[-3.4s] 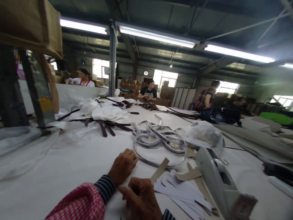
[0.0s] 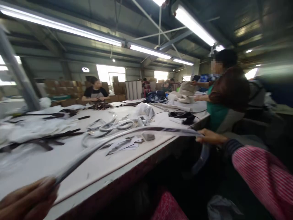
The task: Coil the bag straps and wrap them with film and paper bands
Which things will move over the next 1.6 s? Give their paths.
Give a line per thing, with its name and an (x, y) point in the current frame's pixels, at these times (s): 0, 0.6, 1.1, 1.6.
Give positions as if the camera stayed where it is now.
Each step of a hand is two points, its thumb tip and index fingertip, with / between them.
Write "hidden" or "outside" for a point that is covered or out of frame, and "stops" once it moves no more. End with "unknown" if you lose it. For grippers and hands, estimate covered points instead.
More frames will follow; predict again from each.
grey bag strap in clear film sleeve: (131, 150) (109, 189) (103, 191) (102, 199)

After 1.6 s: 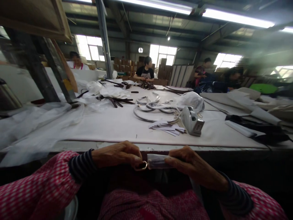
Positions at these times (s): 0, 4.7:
grey bag strap in clear film sleeve: (155, 161) (153, 103)
left hand: (145, 161)/(144, 166) (162, 101)/(159, 102)
right hand: (164, 160)/(176, 171) (167, 148)/(153, 159)

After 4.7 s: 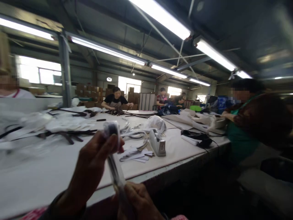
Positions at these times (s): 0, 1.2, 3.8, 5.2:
grey bag strap in clear film sleeve: (113, 137) (78, 172) (89, 152) (105, 148)
left hand: (118, 136)/(118, 136) (65, 161)/(70, 181) (92, 148)/(91, 154) unknown
right hand: (127, 181)/(116, 203) (83, 186)/(82, 175) (140, 154)/(139, 155) (105, 152)/(107, 151)

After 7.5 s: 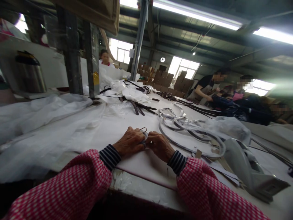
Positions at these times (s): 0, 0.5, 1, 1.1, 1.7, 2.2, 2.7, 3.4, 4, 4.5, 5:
grey bag strap in clear film sleeve: (144, 138) (145, 139) (147, 140) (146, 141) (146, 139) (151, 139) (169, 139) (168, 142) (168, 143) (166, 140) (165, 147)
paper band: (198, 154) (198, 154) (198, 154) (198, 154) (198, 154) (198, 154) (198, 154) (191, 156) (184, 161) (169, 147) (168, 153)
left hand: (145, 147)/(143, 145) (145, 147)/(143, 145) (147, 149)/(144, 148) (147, 149)/(145, 149) (150, 150)/(151, 146) (155, 144)/(149, 144) (170, 142)/(164, 142) (165, 134)/(166, 137) (167, 135)/(168, 140) (167, 136)/(166, 142) (166, 155)/(164, 155)
right hand: (147, 145)/(147, 148) (148, 149)/(149, 148) (152, 146)/(146, 140) (150, 146)/(147, 141) (151, 146)/(149, 143) (245, 197)/(238, 197) (230, 190)/(226, 189) (197, 164)/(197, 162) (182, 158)/(184, 165) (177, 146)/(171, 144) (171, 158)/(167, 160)

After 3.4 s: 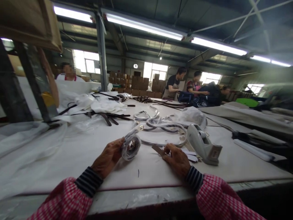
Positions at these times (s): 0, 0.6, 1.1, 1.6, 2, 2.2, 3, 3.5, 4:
paper band: (159, 150) (146, 158) (132, 150) (134, 156) (135, 158) (133, 155) hidden hidden hidden
left hand: (126, 139)/(129, 141) (126, 140)/(130, 143) (127, 140)/(129, 146) (134, 158)/(132, 159) (132, 160)/(133, 155) (131, 158)/(133, 148) (133, 157)/(133, 155) (133, 156)/(133, 156) (132, 157)/(129, 160)
right hand: (165, 155)/(165, 154) (145, 156)/(148, 161) (138, 146)/(136, 147) (135, 160)/(133, 162) (136, 158)/(136, 162) (136, 156)/(135, 158) (130, 157)/(135, 151) (132, 154)/(132, 153) (133, 160)/(131, 157)

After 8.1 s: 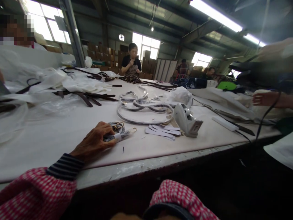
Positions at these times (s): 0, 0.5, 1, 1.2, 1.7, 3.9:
grey bag strap in clear film sleeve: (115, 131) (116, 132) (116, 132) (116, 132) (115, 132) (123, 120)
paper band: (118, 138) (118, 138) (118, 138) (118, 138) (118, 138) (121, 122)

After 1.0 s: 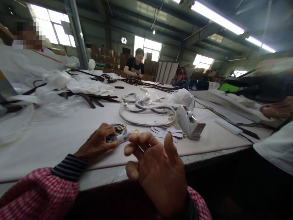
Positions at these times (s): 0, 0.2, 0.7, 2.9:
grey bag strap in clear film sleeve: (118, 133) (118, 133) (118, 133) (126, 121)
paper band: (120, 139) (120, 139) (120, 139) (124, 124)
right hand: (170, 134)/(144, 144) (168, 129)/(150, 131) (173, 130)/(149, 130) (185, 138)/(185, 140)

